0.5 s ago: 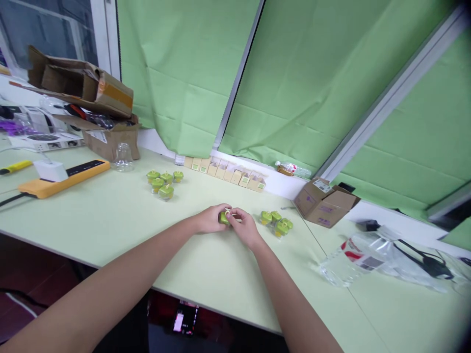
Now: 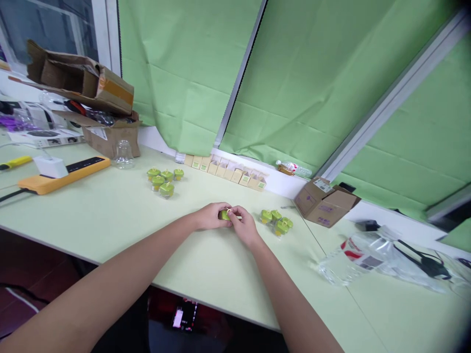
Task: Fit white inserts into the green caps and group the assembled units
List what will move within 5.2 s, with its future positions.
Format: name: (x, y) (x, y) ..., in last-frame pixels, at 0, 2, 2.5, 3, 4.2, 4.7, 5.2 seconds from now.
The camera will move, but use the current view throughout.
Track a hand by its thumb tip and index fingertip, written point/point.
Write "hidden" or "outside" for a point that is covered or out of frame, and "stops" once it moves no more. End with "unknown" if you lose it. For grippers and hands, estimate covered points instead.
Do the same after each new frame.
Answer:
green cap: (224, 215) (227, 215) (227, 216) (226, 216) (243, 216) (188, 334) (190, 320)
small white insert: (229, 210) (229, 210) (229, 211) (228, 211) (248, 209) hidden hidden
left hand: (233, 225)/(235, 214) (232, 224)/(230, 218) (232, 224)/(230, 219) (232, 224)/(230, 218) (226, 219)/(229, 206) stops

